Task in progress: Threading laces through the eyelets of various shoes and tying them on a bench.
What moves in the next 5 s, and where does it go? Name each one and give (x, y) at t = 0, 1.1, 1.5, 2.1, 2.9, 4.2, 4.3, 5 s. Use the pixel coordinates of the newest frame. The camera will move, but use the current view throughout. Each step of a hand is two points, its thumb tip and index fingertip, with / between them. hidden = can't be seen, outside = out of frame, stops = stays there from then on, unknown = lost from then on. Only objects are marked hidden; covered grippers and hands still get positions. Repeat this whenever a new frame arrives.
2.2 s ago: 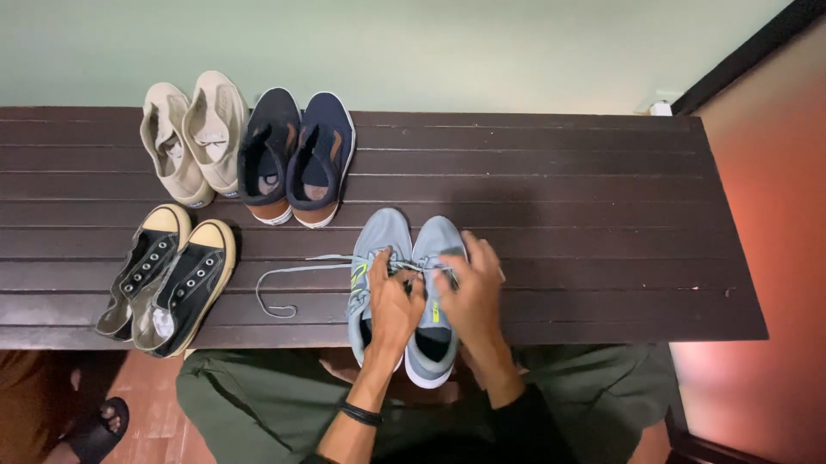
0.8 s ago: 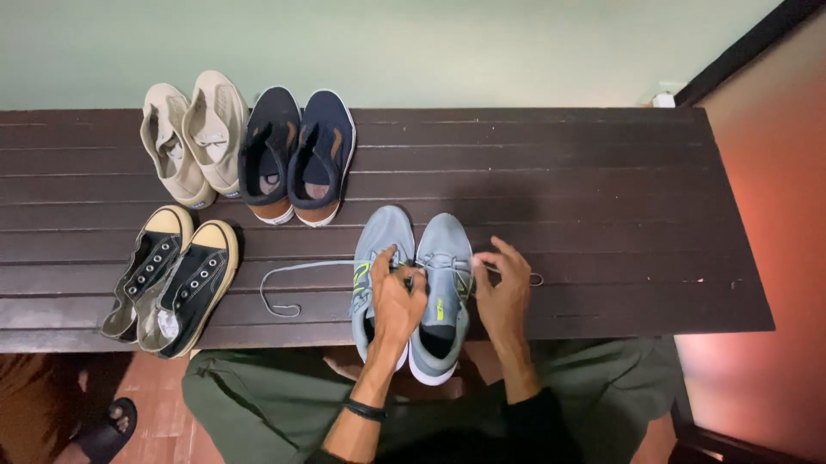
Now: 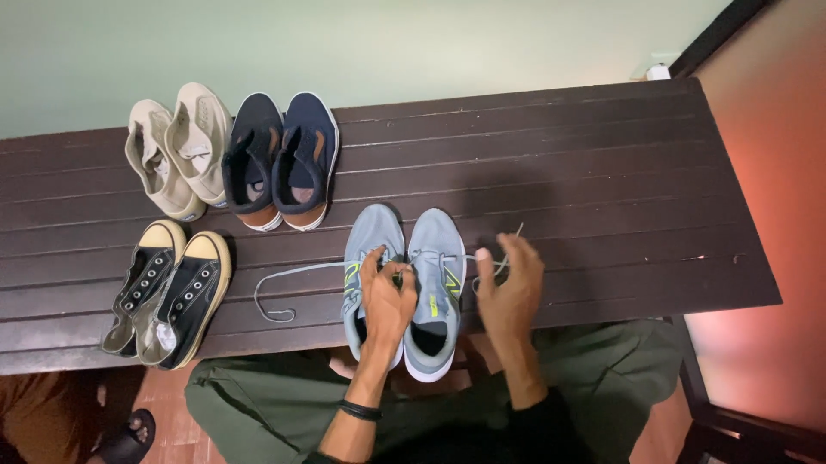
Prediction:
gray shoelace: (436, 256) (433, 271) (440, 302) (415, 296) (444, 293) (438, 263) (438, 261) (437, 273)
left hand: (406, 268)/(408, 266) (439, 350)/(443, 351) (454, 459)/(465, 440) (401, 343)/(400, 337) (462, 368)/(448, 381) (441, 278)/(432, 270) (438, 278)/(429, 270) (448, 301)/(441, 300)
right hand: (477, 257)/(491, 241) (450, 285)/(445, 277) (449, 284)/(446, 276) (449, 284)/(448, 278) (463, 284)/(459, 280) (461, 283)/(461, 279) (460, 283)/(460, 279) (459, 276)/(457, 272)

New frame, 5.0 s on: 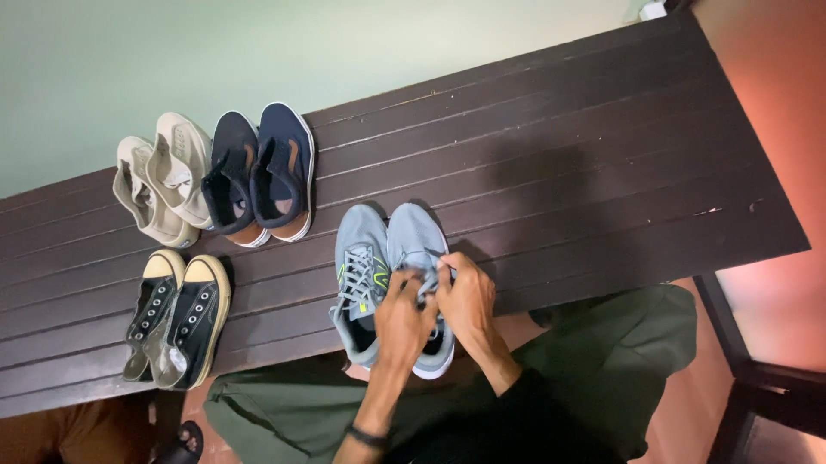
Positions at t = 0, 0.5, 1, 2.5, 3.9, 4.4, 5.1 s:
gray running shoe with lime logo: (421, 281) (412, 277) (414, 284) (419, 291) (428, 287) (427, 254) (436, 247)
gray shoelace: (418, 268) (427, 360) (394, 281) (405, 314) hidden (437, 252) (437, 252)
left hand: (433, 295)/(426, 294) (447, 356)/(451, 355) (394, 298)/(384, 294) (372, 318)/(397, 334) (415, 339)/(422, 310) (408, 316)/(413, 292) (344, 322)/(338, 296)
right hand: (444, 267)/(442, 263) (398, 281)/(405, 279) (401, 284)/(408, 284) (403, 320)/(397, 321) (409, 375)/(409, 342) (429, 322)/(426, 313) (430, 299)/(430, 284)

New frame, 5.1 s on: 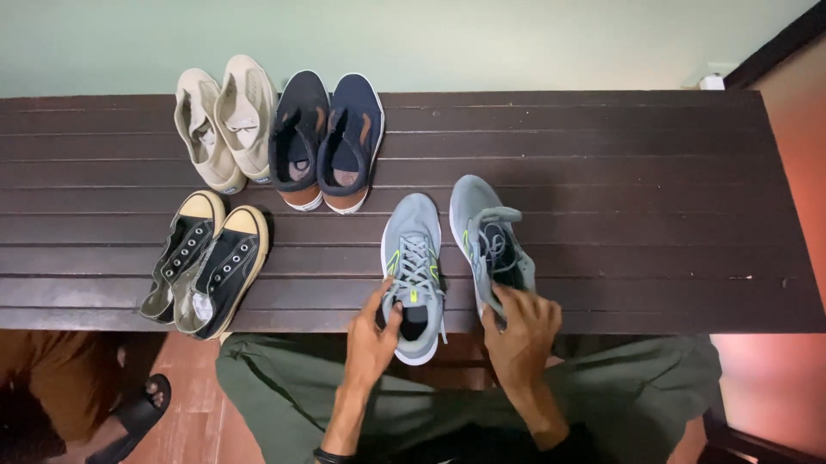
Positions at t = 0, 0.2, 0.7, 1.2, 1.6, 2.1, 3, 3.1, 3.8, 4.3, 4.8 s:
gray running shoe with lime logo: (413, 277) (423, 282) (426, 279) (426, 279) (426, 274) (431, 280) (429, 278) (430, 278) (429, 280) stops
gray shoelace: (413, 267) (413, 267) (430, 271) (440, 268) (433, 266) (437, 275) (428, 273) (432, 275) (425, 279) (424, 272) (434, 280)
left hand: (400, 305)/(393, 278) (410, 309)/(405, 281) (439, 306)/(442, 310) (398, 306)/(405, 327) (442, 307)/(440, 291) (368, 290)/(383, 297) (412, 324)/(410, 329) (416, 330)/(415, 337) (271, 302)/(231, 284) (408, 305)/(403, 278) (407, 307)/(407, 282)
right hand: (489, 302)/(494, 287) (449, 317)/(459, 296) (451, 315)/(462, 319) (457, 311)/(469, 322) (451, 311)/(462, 319) (458, 309)/(469, 322) (453, 311)/(467, 322) (454, 310)/(468, 321) (448, 309)/(457, 317) (424, 305)/(427, 311) (526, 317)/(522, 329)

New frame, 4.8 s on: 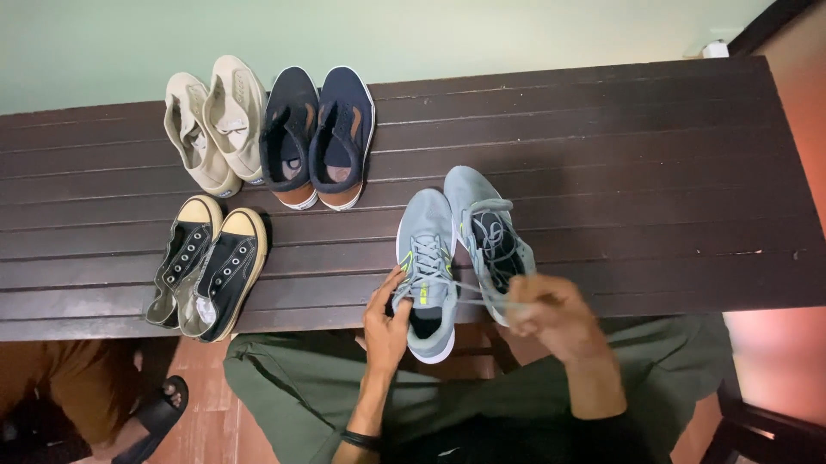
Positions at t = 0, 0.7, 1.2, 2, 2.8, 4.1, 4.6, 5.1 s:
gray shoelace: (431, 271) (435, 267) (428, 252) (430, 256) (435, 256) (431, 254) (434, 257) (421, 255)
left hand: (408, 299)/(407, 273) (404, 296)/(404, 272) (431, 283)/(434, 273) (418, 278)/(414, 268) (413, 282)/(411, 268) (448, 283)/(442, 284) (442, 311)/(443, 313) (410, 287)/(370, 255)
right hand: (525, 304)/(523, 316) (611, 255)/(597, 266) (442, 303)/(458, 301) (445, 298)/(462, 301) (449, 299)/(468, 307) (461, 289)/(463, 295) (465, 289)/(468, 299) (447, 293)/(457, 284)

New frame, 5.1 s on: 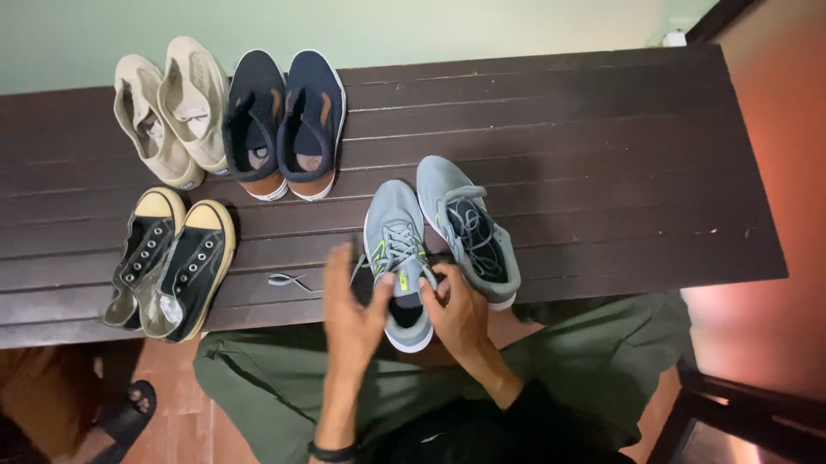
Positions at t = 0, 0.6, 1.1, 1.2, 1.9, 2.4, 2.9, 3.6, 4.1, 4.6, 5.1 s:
gray running shoe with lime logo: (399, 264) (387, 266) (382, 269) (385, 269) (383, 267) (391, 263) (391, 267) (390, 267) (388, 264) (398, 268) (403, 265)
gray shoelace: (398, 245) (388, 246) (391, 252) (393, 253) (383, 253) (389, 243) (390, 252) (392, 252) (400, 247) (387, 247) (402, 243)
left hand: (388, 278)/(346, 247) (387, 281)/(372, 266) (372, 279)/(368, 277) (376, 281)/(372, 277) (373, 279)/(372, 276) (376, 277)/(376, 274) (374, 276)/(375, 273) (376, 277)/(377, 274) (388, 280)/(386, 276) (365, 281)/(367, 275) (398, 276)/(403, 255)
right hand: (425, 282)/(435, 273) (390, 279)/(384, 261) (435, 249)/(435, 250) (446, 247)/(446, 248) (425, 252)/(423, 253) (387, 268)/(385, 264) (447, 263)/(438, 245) (475, 236)/(479, 225) (406, 277)/(410, 279) (456, 258)/(457, 258) (413, 286)/(423, 270)

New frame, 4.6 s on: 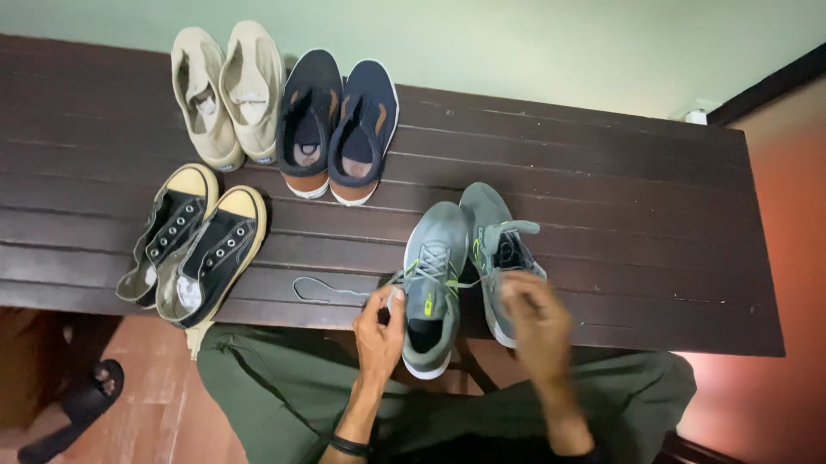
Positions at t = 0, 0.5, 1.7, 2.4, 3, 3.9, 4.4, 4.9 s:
gray shoelace: (434, 267) (444, 264) (446, 273) (479, 272) (443, 267) (444, 270) (448, 271) (458, 275)
left hand: (400, 296)/(400, 291) (436, 297)/(443, 277) (406, 316)/(392, 311) (468, 367)/(475, 375) (423, 299)/(422, 281) (416, 292)/(419, 282) stops
right hand: (502, 290)/(501, 290) (450, 309)/(460, 294) (468, 304)/(468, 292) (475, 300)/(474, 305) (443, 296)/(441, 288) (434, 302)/(432, 302) (449, 306)/(443, 308) (479, 297)/(479, 282)

